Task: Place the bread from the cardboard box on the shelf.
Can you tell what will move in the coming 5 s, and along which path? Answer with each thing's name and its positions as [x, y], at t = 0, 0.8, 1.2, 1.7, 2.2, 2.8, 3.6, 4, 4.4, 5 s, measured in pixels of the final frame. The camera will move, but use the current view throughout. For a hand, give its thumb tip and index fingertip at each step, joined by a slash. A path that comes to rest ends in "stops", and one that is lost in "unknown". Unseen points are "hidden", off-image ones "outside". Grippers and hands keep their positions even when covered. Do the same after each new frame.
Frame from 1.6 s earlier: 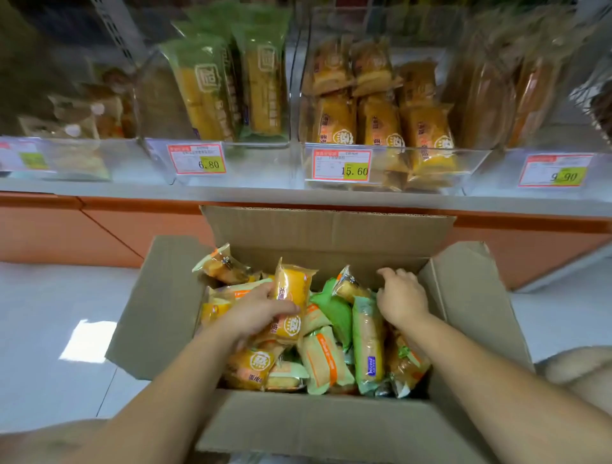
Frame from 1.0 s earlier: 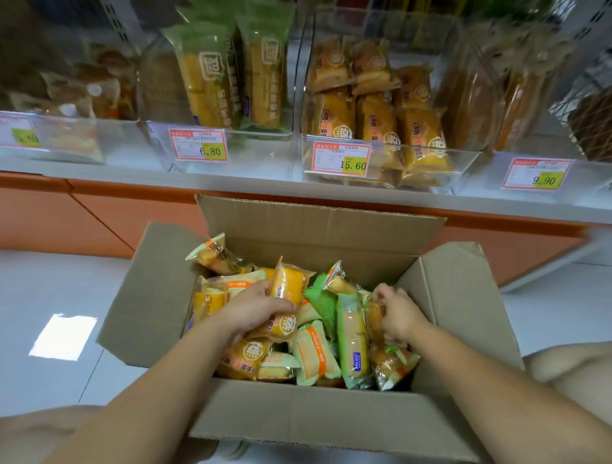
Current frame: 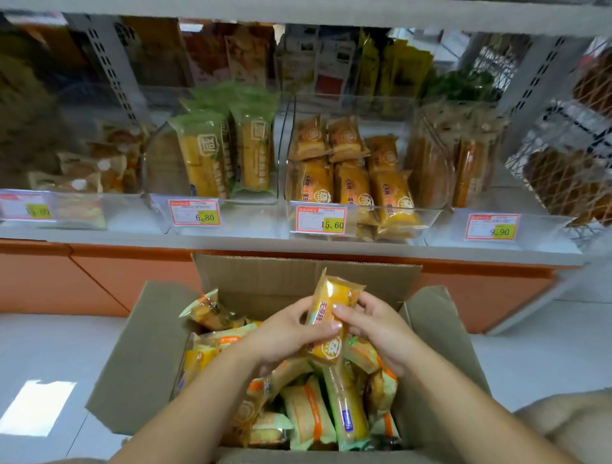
yellow wrapped cake: [331, 318] [375, 143] stops
long bread in green wrapper: [313, 352] [313, 352] [313, 352] [316, 347] [318, 343] [288, 344] [267, 335] [248, 317] [225, 260] [142, 156]
long bread in green wrapper: [345, 404] [345, 404] [345, 404] [345, 404] [345, 404] [339, 399] [302, 337] [284, 343] [298, 259] [234, 159]
left hand: [345, 322]/[340, 301] [297, 168]/[289, 142] [261, 254]/[268, 232] [241, 382]/[245, 358] [290, 379]/[287, 325] [301, 346]/[284, 334] [283, 333]/[275, 318] [257, 316]/[256, 297] [220, 255]/[221, 235] [150, 146]/[140, 140]
right hand: [333, 305]/[331, 293] [368, 130]/[375, 119] [319, 225]/[310, 220] [304, 352]/[289, 330] [309, 345]/[316, 326] [331, 398]/[355, 398] [301, 339]/[315, 318] [278, 338]/[281, 317] [300, 251]/[309, 231] [236, 174]/[248, 175]

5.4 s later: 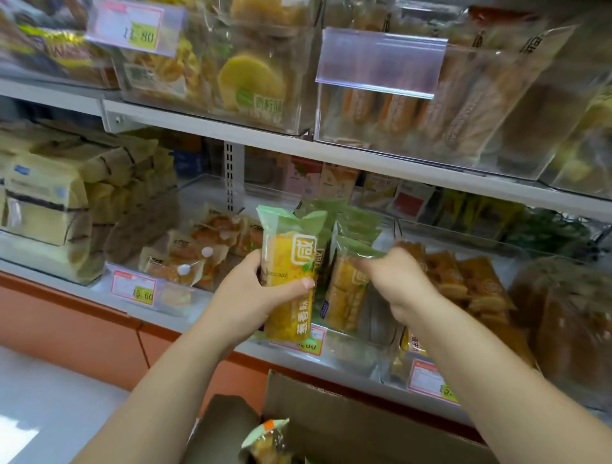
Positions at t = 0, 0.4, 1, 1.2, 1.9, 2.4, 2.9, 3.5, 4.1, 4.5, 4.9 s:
long bread in green wrapper: [290, 276] [304, 287] [284, 275] [285, 272] [286, 274] [285, 270] [328, 249] [326, 251] [331, 255] [348, 277] [336, 279]
long bread in green wrapper: [348, 285] [351, 287] [347, 283] [347, 283] [345, 286] [370, 261] [379, 259] [372, 251] [367, 265] stops
left hand: [311, 281]/[295, 260] [321, 292]/[305, 270] [301, 279]/[288, 258] [302, 277]/[289, 255] [303, 277]/[289, 259] [304, 277]/[289, 257] [353, 250]/[339, 240] [345, 257]/[335, 246] [351, 265]/[335, 246] [316, 255]/[309, 199] [303, 252]/[303, 225]
right hand: [352, 255]/[373, 241] [352, 258]/[362, 231] [356, 236]/[370, 225] [362, 239]/[368, 218] [337, 265]/[352, 240] [365, 235]/[382, 219] [377, 225]/[400, 209] [368, 236]/[376, 207] [364, 240]/[359, 203] [350, 266]/[350, 232] [340, 262]/[342, 236]

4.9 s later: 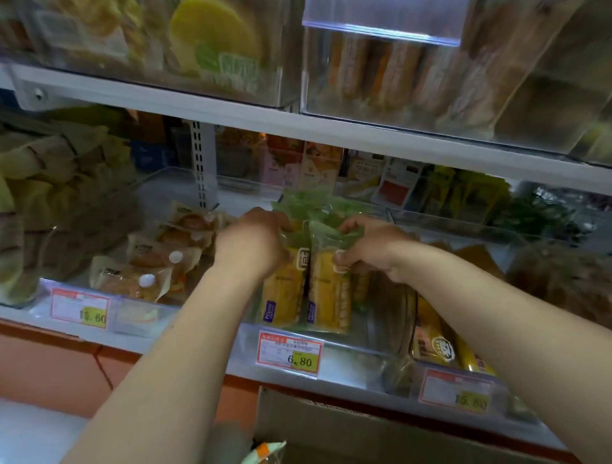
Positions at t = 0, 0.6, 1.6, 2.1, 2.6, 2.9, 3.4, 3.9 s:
long bread in green wrapper: [330, 280] [320, 290] [333, 288] stops
left hand: [289, 251]/[288, 219] [290, 277]/[281, 225] [350, 312]/[348, 265] outside outside outside outside outside
right hand: [333, 260]/[333, 230] [310, 311]/[321, 242] [418, 371]/[410, 309] outside outside outside outside outside

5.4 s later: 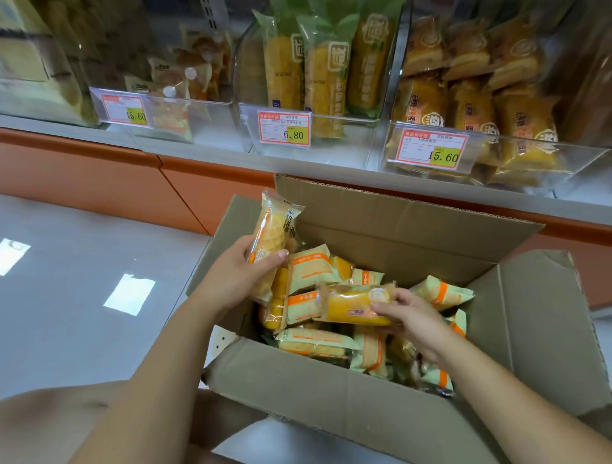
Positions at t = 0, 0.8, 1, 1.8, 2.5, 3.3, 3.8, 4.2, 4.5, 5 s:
slim pale bread in clear wrapper: [271, 241] [361, 289] [380, 316] [341, 316] stops
yellow wrapped cake: [357, 304] [404, 307] [416, 315] [408, 323] [410, 308] [441, 265] [492, 185] [419, 93] [416, 97] [421, 91]
yellow wrapped cake: [275, 298] [275, 298] [275, 298] [294, 286] [381, 295] [375, 277] [379, 154] [354, 107] [358, 107] [420, 139]
left hand: [285, 249]/[273, 240] [368, 312]/[348, 293] [371, 302]/[359, 275] [300, 265]/[295, 240] [394, 288]/[390, 273] [406, 269]/[387, 257] [422, 142]/[393, 123] [393, 90]/[367, 79] [394, 89]/[373, 79] [459, 123]/[440, 125]
right hand: [369, 306]/[372, 295] [414, 299]/[417, 277] [422, 304]/[428, 282] [414, 295]/[401, 294] [415, 269]/[399, 274] [470, 260]/[468, 230] [534, 174]/[503, 147] [432, 74]/[450, 48] [420, 85]/[435, 55] [443, 84]/[435, 59]

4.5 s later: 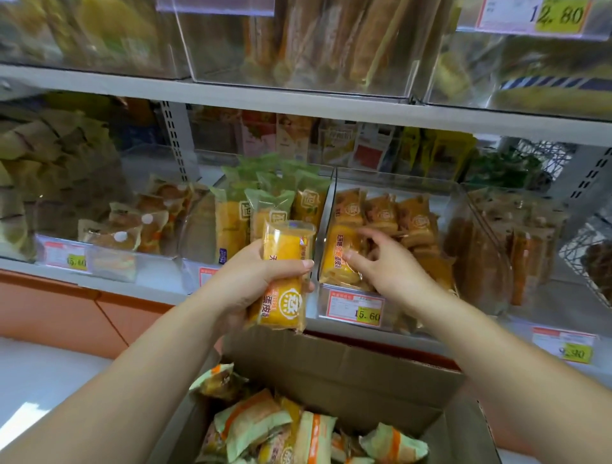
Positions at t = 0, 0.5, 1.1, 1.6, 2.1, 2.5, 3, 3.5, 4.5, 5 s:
yellow wrapped cake: [285, 276] [336, 315] [401, 260] [390, 263] stops
round cake in orange-striped wrapper: [251, 421] [251, 421] [251, 421] [251, 421] [269, 416] [266, 417] [272, 430] [283, 420] [79, 319] [33, 253]
round cake in orange-striped wrapper: [315, 439] [315, 439] [315, 439] [315, 439] [309, 442] [314, 446] [321, 422] [324, 462] [189, 300] [167, 188]
left hand: [313, 267]/[301, 248] [362, 309]/[356, 295] [352, 277]/[349, 252] [334, 302]/[335, 270] [273, 443]/[266, 389] [261, 458]/[262, 388] [257, 424]/[276, 404] [295, 427]/[288, 412] [108, 334]/[102, 299] [59, 270]/[36, 237]
right hand: [342, 251]/[353, 225] [349, 271]/[344, 247] [399, 255]/[404, 243] [400, 252]/[409, 226] [314, 441]/[318, 421] [304, 448]/[322, 446] [312, 452]/[327, 427] [319, 456]/[328, 418] [178, 305]/[223, 254] [167, 189]/[180, 164]

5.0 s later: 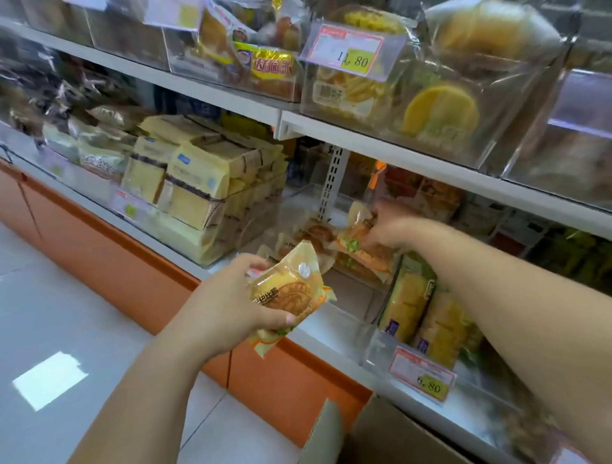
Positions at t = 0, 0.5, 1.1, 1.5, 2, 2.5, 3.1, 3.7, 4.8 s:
round cake in orange-striped wrapper: [288, 295] [288, 287] [347, 237] [347, 284] stops
round cake in orange-striped wrapper: [364, 246] [351, 267] [354, 268] [354, 268] [354, 268] [354, 268] hidden hidden hidden
left hand: [295, 315]/[274, 272] [295, 309]/[281, 271] [303, 275]/[276, 224] [293, 295]/[274, 254] [321, 313]/[305, 273] outside outside outside outside
right hand: [360, 245]/[370, 221] [347, 275]/[359, 257] [341, 233]/[346, 206] [344, 285]/[352, 262] [353, 246]/[358, 217] outside outside outside outside

